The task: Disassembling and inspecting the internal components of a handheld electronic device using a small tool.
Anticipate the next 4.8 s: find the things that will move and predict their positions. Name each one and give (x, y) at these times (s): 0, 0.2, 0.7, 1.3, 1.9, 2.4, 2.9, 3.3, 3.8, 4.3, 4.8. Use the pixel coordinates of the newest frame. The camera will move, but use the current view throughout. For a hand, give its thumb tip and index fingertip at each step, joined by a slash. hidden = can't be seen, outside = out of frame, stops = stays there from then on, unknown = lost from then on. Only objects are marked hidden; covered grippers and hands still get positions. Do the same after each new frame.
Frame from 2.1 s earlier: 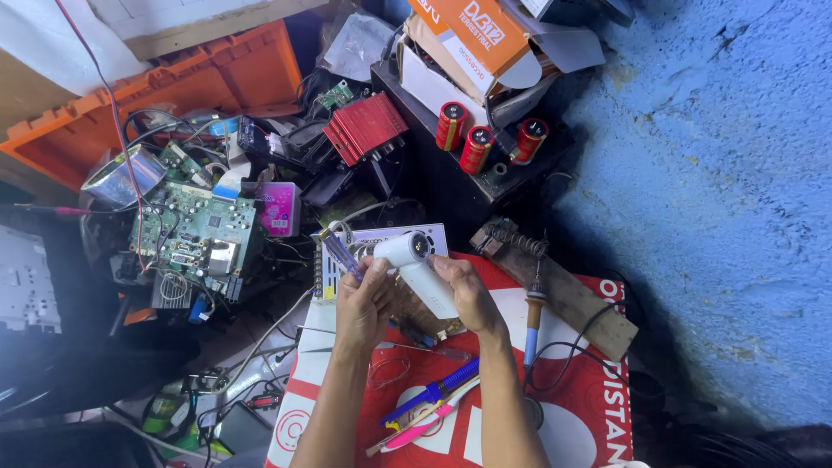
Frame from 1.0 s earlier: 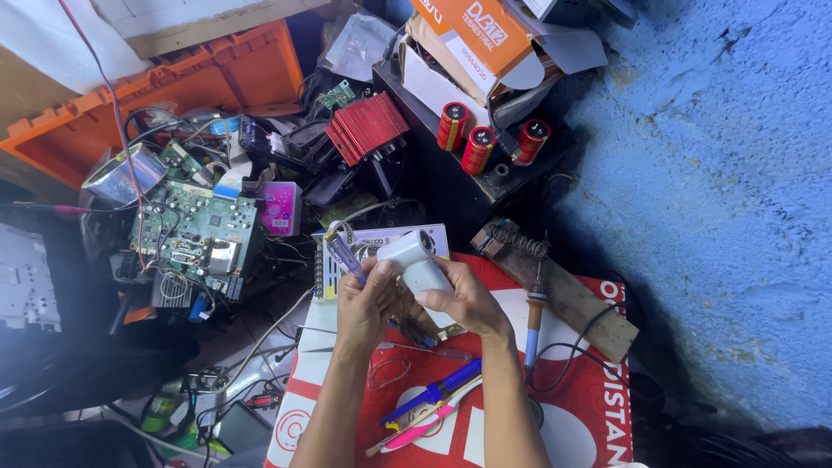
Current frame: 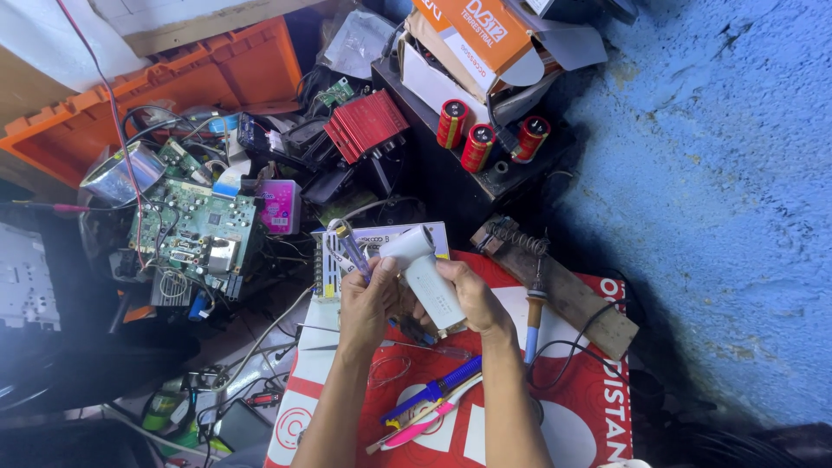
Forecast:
purple screwdriver with yellow cap: (356, 255) (352, 258) (354, 255) (352, 255) (357, 251) (348, 257) (349, 263) (351, 262) (353, 267) (356, 273) (358, 279)
right hand: (438, 263)/(410, 285) (435, 263)/(409, 286) (432, 263)/(411, 279) (420, 267)/(408, 265) (420, 275)/(405, 268) (417, 264)/(398, 263) (421, 261)/(398, 259) (423, 263)/(403, 274) (429, 264)/(410, 283) (433, 258)/(403, 270) (429, 257)/(405, 269)

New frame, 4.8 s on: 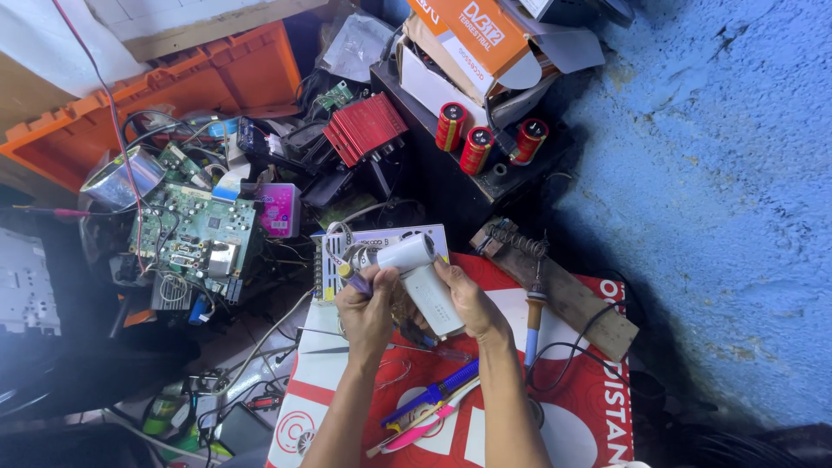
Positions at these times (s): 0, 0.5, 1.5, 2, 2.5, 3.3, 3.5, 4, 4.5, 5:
purple screwdriver with yellow cap: (358, 282) (360, 284) (365, 286) (384, 303) (368, 295) (368, 299) (364, 301) (378, 310) (378, 315) (372, 310)
left hand: (389, 268)/(402, 272) (395, 268)/(403, 278) (400, 276)/(402, 273) (410, 290)/(413, 287) (412, 284)/(410, 278) (404, 279)/(402, 282) (407, 280)/(402, 280) (402, 280)/(395, 281) (403, 279)/(400, 290) (401, 278)/(394, 290)
right hand: (428, 260)/(404, 272) (432, 259)/(405, 273) (434, 261)/(411, 284) (445, 270)/(417, 284) (441, 272)/(409, 280) (436, 262)/(404, 272) (436, 262)/(406, 268) (432, 258)/(420, 278) (438, 258)/(428, 288) (436, 263)/(439, 290)

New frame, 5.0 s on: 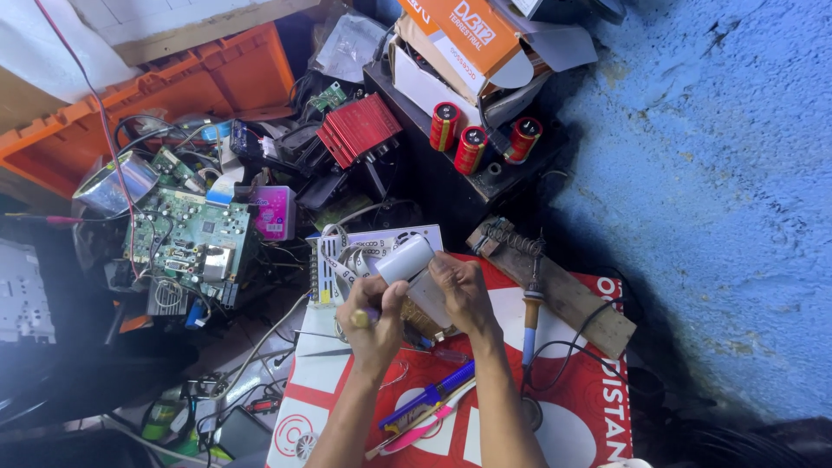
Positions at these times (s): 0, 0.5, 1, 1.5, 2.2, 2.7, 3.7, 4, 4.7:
white handheld mini fan: (417, 278) (414, 277) (419, 281) (416, 277) (428, 274) (431, 269) (430, 272) stops
purple screwdriver with yellow cap: (368, 315) (365, 311) (372, 312) (370, 309) (368, 295) (396, 310) (413, 335) (424, 344) (422, 352)
left hand: (396, 281)/(390, 294) (396, 278)/(392, 297) (401, 279)/(401, 294) (403, 276)/(397, 294) (405, 274)/(407, 259) (412, 283)/(408, 277) (423, 292)/(420, 285) (427, 294)/(424, 288) (426, 302)/(420, 293)
right hand: (432, 266)/(435, 293) (422, 261)/(428, 292) (423, 263)/(399, 250) (434, 261)/(435, 296) (446, 242)/(419, 248) (449, 239)/(425, 249) (451, 241)/(420, 250) (445, 238)/(416, 263) (446, 244)/(413, 257)

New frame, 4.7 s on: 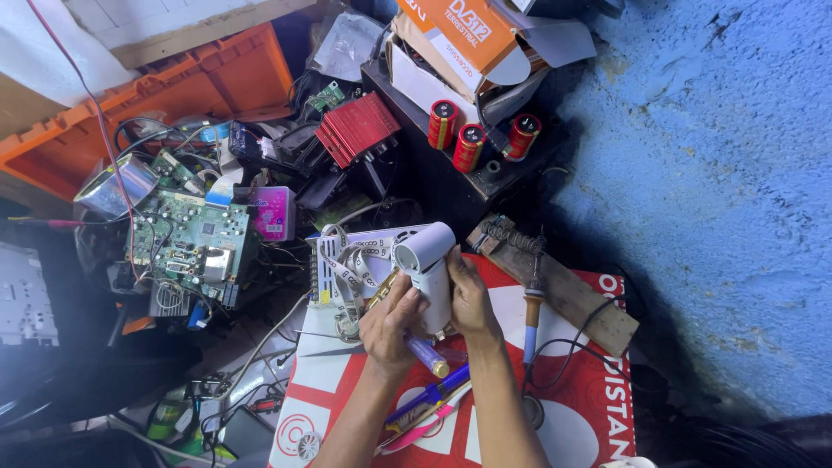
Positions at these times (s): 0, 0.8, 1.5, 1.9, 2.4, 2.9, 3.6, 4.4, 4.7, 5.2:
purple screwdriver with yellow cap: (422, 350) (434, 359) (438, 354) (386, 322) (369, 289) (376, 246) (368, 271) stops
left hand: (426, 299)/(420, 290) (432, 302)/(427, 295) (436, 299)/(431, 290) (409, 295)/(366, 256) (388, 282)/(377, 244) (424, 254)/(420, 222) (415, 266)/(402, 235) (414, 262)/(403, 234) (414, 267)/(402, 237) (421, 264)/(408, 237)
right hand: (446, 241)/(413, 255) (453, 242)/(419, 258) (452, 234)/(421, 254) (442, 247)/(408, 253) (429, 260)/(402, 258) (459, 251)/(432, 271) (442, 255)/(424, 279) (437, 252)/(419, 278) (435, 253)/(420, 281) (442, 254)/(428, 283)

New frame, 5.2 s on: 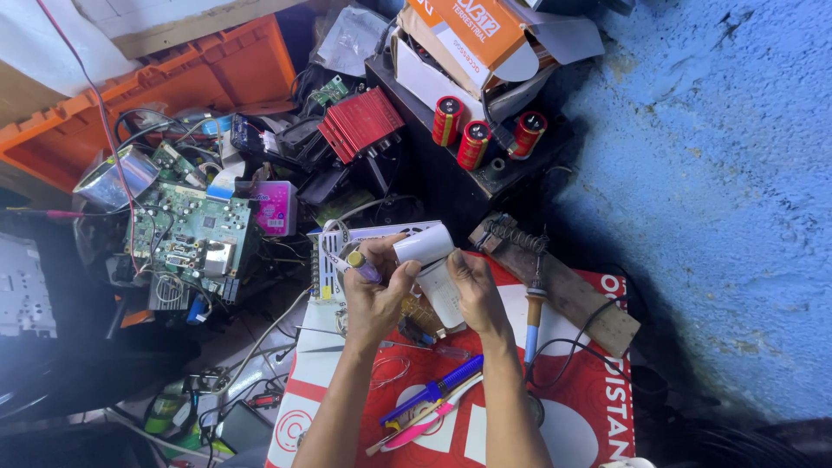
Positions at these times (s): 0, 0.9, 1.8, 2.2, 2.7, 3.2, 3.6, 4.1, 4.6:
purple screwdriver with yellow cap: (368, 270) (366, 276) (363, 270) (368, 279) (391, 265) (399, 319) (363, 298) (376, 304) (373, 310)
left hand: (421, 263)/(409, 236) (416, 265)/(404, 241) (413, 266)/(401, 239) (417, 272)/(404, 240) (412, 261)/(403, 233) (399, 294)/(394, 278) (404, 283)/(389, 274) (421, 279)/(404, 275) (421, 285)/(395, 285)
right hand: (443, 254)/(429, 283) (436, 253)/(429, 292) (444, 249)/(428, 294) (448, 249)/(433, 292) (450, 248)/(444, 289) (458, 244)/(449, 282) (454, 241)/(442, 280) stops

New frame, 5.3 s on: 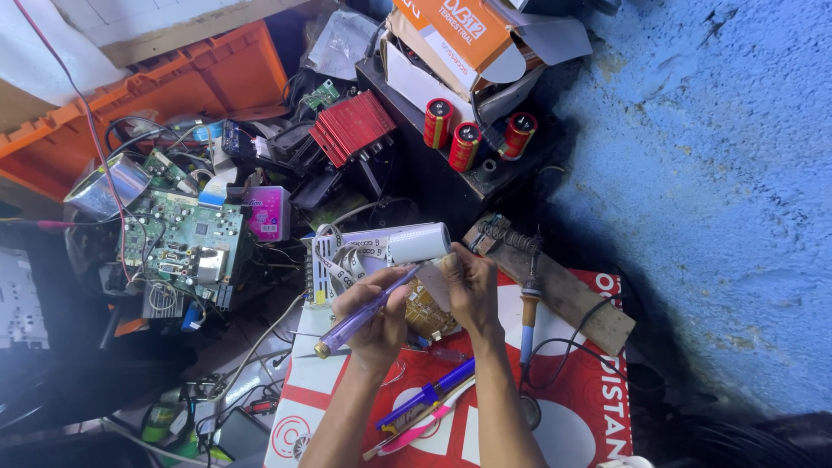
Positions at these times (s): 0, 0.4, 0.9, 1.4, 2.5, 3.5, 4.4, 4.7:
purple screwdriver with yellow cap: (360, 317) (359, 313) (391, 332) (403, 336) (352, 302) (365, 315) (375, 323) (356, 302)
left hand: (410, 287)/(380, 292) (415, 279)/(385, 284) (434, 287)/(417, 291) (441, 289)/(427, 291) (409, 282)/(394, 277) (423, 290)/(407, 284) (428, 295)/(412, 290) (409, 287)/(396, 280)
right hand: (448, 254)/(437, 278) (442, 252)/(433, 279) (454, 250)/(444, 277) (454, 249)/(442, 276) (441, 261)/(413, 266) (443, 248)/(436, 275) (449, 247)/(444, 290) (431, 250)/(420, 298)

